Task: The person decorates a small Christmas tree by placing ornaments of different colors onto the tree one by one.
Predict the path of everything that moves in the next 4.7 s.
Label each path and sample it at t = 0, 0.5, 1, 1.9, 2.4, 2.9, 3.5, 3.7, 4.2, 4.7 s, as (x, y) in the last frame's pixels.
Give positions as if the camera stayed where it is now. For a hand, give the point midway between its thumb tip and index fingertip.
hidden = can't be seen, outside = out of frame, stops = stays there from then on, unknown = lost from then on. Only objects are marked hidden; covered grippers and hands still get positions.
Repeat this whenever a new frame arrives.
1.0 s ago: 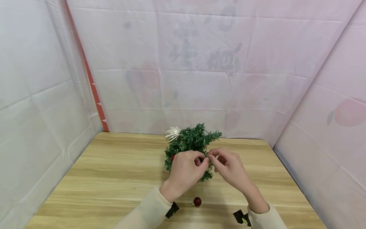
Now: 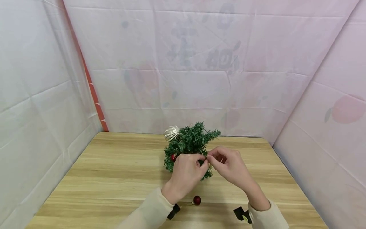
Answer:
left hand: (212, 163) (210, 161) (208, 159) (208, 162) (203, 168) (194, 164) (201, 184) (206, 194) (210, 203) (208, 207)

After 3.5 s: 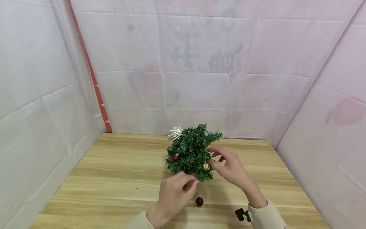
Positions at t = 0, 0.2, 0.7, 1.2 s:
left hand: (200, 184) (205, 195) (209, 205) (207, 209)

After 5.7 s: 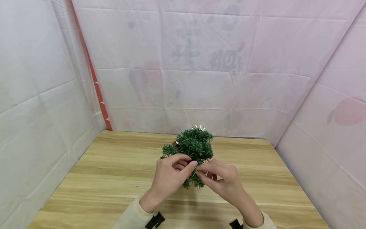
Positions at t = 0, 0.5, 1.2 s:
right hand: (203, 175) (205, 170) (202, 161)

